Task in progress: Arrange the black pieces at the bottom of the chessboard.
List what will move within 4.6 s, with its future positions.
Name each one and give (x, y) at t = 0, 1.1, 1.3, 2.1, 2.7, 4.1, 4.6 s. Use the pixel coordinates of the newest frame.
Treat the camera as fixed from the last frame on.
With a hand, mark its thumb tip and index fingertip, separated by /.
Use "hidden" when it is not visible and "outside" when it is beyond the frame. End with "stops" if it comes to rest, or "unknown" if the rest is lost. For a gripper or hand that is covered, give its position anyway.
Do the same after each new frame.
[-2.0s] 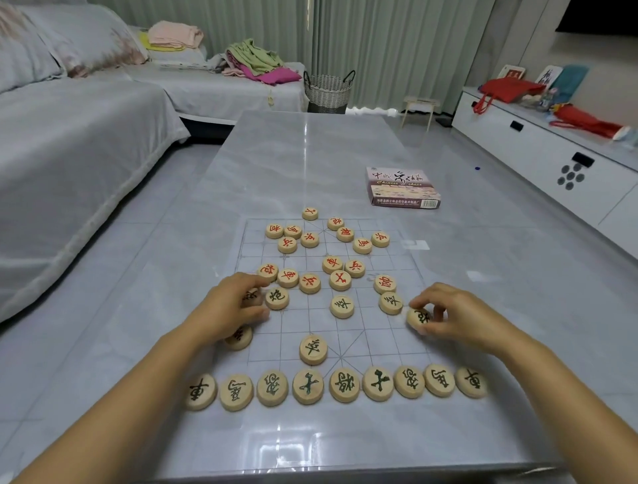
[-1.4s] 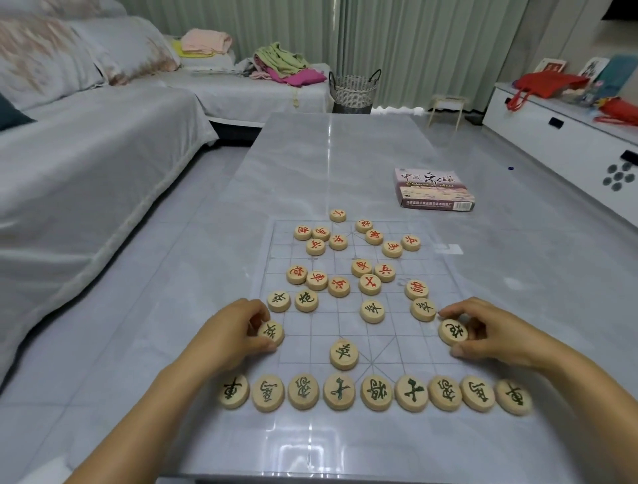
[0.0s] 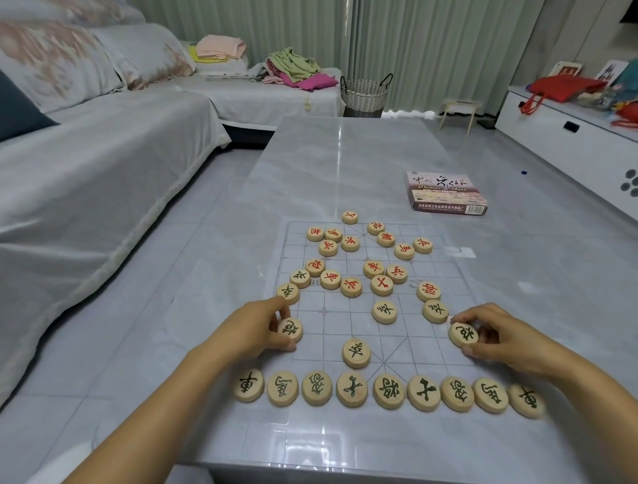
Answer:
black soldier piece: (436, 310) (436, 310) (435, 309) (485, 313) stops
black soldier piece: (356, 352) (356, 352) (356, 352) (354, 347) (371, 335) (427, 312) (430, 310)
left hand: (298, 345)/(290, 321) (298, 321)/(291, 293) (347, 341)/(354, 317) (361, 353)/(370, 332) (378, 345)/(376, 316) (427, 315)/(432, 294) (437, 317)/(426, 293)
right hand: (459, 350)/(452, 325) (461, 316)/(460, 298) (420, 308)/(439, 297) (475, 323)/(478, 306) stops

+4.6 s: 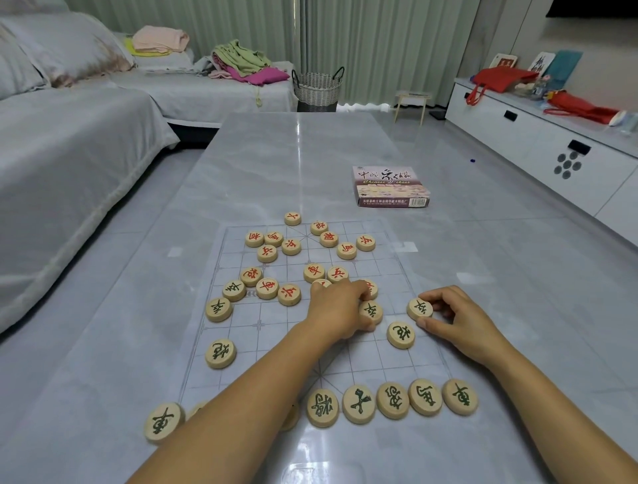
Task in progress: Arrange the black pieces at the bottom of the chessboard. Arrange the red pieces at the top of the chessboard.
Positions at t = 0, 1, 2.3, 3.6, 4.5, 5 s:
black soldier piece: (218, 309) (218, 309) hidden (213, 310) (204, 320) (204, 323)
black soldier piece: (234, 290) (234, 290) (236, 288) hidden (254, 321) (260, 321)
left hand: (377, 319)/(366, 294) (295, 301)/(297, 294) (249, 289)/(244, 276) (214, 317)/(215, 298) (204, 328)/(209, 306) (204, 333)/(206, 308)
right hand: (417, 319)/(417, 298) (417, 322)/(417, 297) (430, 299)/(424, 291) (249, 308)/(247, 300) (242, 316)/(247, 305) (243, 326)/(250, 301)

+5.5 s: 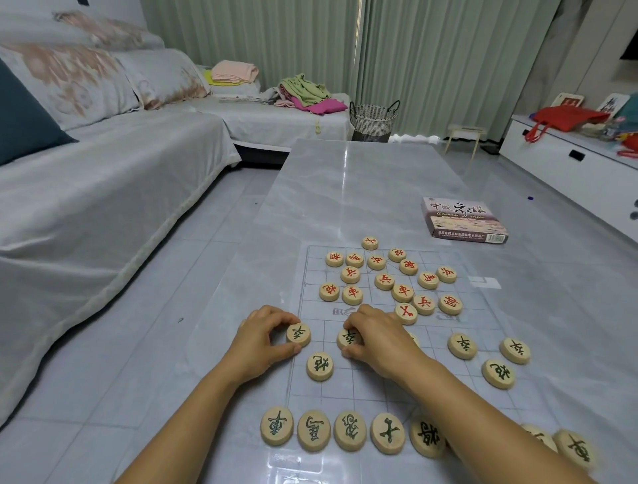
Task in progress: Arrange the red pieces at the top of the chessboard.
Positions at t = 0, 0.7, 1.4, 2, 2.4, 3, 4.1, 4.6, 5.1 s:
red general piece: (450, 303) (450, 303) (450, 303) (450, 303) (450, 303) (415, 249) (383, 246) stops
red elephant piece: (409, 266) (409, 266) (420, 264) (421, 265) (427, 266) stops
left hand: (301, 343)/(301, 319) (286, 296)/(288, 291) (378, 243)/(385, 237) (326, 259)/(334, 249) (317, 262)/(328, 254) stops
right hand: (339, 343)/(341, 317) (443, 273)/(447, 274) (408, 262)/(413, 252) (417, 259)/(414, 253) (464, 283)/(460, 279) (402, 250)/(412, 243) (408, 220)/(410, 223) (388, 260)/(395, 249) (372, 253)/(373, 242)

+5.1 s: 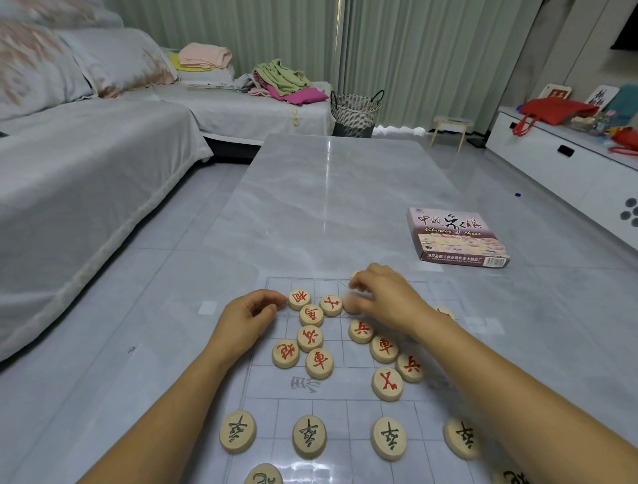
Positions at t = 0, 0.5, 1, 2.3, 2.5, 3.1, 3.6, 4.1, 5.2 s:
red advisor piece: (331, 304) (391, 262) (383, 278) stops
red advisor piece: (387, 383) (387, 383) (387, 383) (387, 383) (387, 383) (332, 273) (339, 278) stops
left hand: (274, 305)/(288, 299) (272, 306)/(288, 299) (273, 305)/(289, 299) (318, 348)/(312, 329) (348, 338)/(339, 319) (337, 270)/(333, 255) (343, 284)/(339, 265) (329, 276)/(322, 257) (285, 307)/(301, 296)
right hand: (345, 293)/(348, 276) (381, 263)/(394, 253) (374, 283)/(384, 271) (444, 286)/(444, 277) (470, 293)/(470, 291) (462, 301)/(466, 294) (459, 304)/(460, 299) (459, 304)/(459, 300) (427, 299)/(422, 286)

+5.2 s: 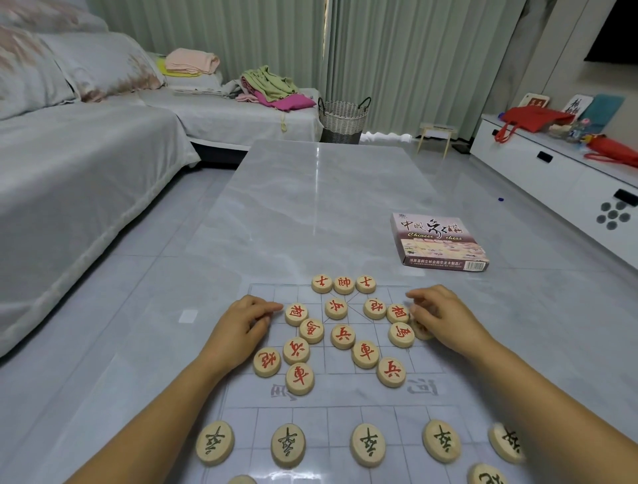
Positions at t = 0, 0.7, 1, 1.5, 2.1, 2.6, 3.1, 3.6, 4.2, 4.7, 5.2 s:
red elephant piece: (398, 313) (393, 309) (398, 297) (392, 284) stops
red elephant piece: (296, 313) (296, 313) (296, 313) (296, 313) (296, 313) (291, 303) (299, 281) stops
red horse piece: (401, 334) (401, 334) (401, 334) (401, 334) (401, 334) (401, 334) (401, 334) (401, 334) (401, 334) (405, 322) (417, 291)
left hand: (267, 314)/(283, 303) (268, 316)/(282, 314) (270, 318)/(282, 315) (271, 318)/(282, 317) (273, 320)/(282, 308) (295, 310)/(292, 294) (302, 285)/(292, 269) (303, 282)/(287, 270) (256, 313)/(264, 315) stops
right hand: (408, 304)/(404, 291) (388, 314)/(380, 296) (391, 299)/(393, 284) (383, 291)/(390, 272) (377, 293)/(389, 278) (383, 294)/(386, 280) (383, 293)/(388, 278) (381, 292)/(388, 277) (401, 283)/(398, 273) (396, 326)/(395, 308) (407, 297)/(421, 282)

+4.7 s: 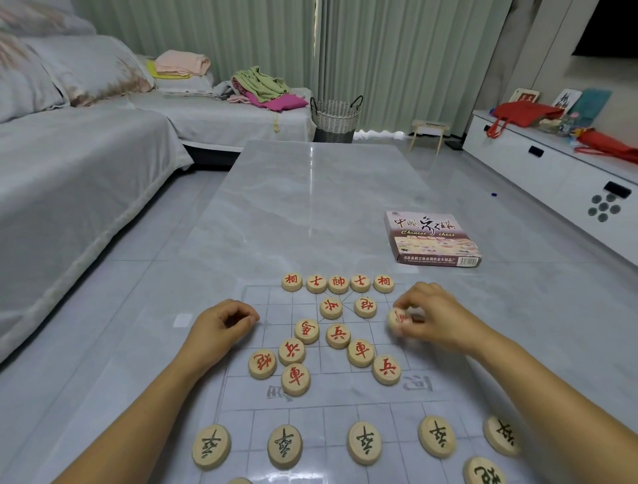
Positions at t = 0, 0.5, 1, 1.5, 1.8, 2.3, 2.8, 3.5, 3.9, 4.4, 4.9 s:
red horse piece: (399, 319) (412, 288) (407, 280) stops
red horse piece: (306, 330) (306, 330) (306, 330) (306, 330) (302, 326) (272, 301) (267, 283) stops
left hand: (253, 317)/(259, 318) (253, 316)/(259, 317) (253, 318)/(260, 318) (299, 326)/(285, 313) (312, 329)/(303, 312) (284, 301)/(265, 294) (275, 284)/(259, 275) (275, 281)/(260, 273) (277, 283)/(255, 273) (237, 336)/(241, 332) (237, 330)/(240, 331)
right hand: (391, 323)/(390, 306) (401, 294)/(415, 279) (401, 288)/(404, 270) (399, 290)/(408, 270) (399, 286)/(407, 274) (399, 283)/(407, 271) (399, 283)/(407, 271) (401, 284)/(408, 270) (401, 284)/(407, 269) (414, 285)/(413, 277) (364, 352)/(373, 329)

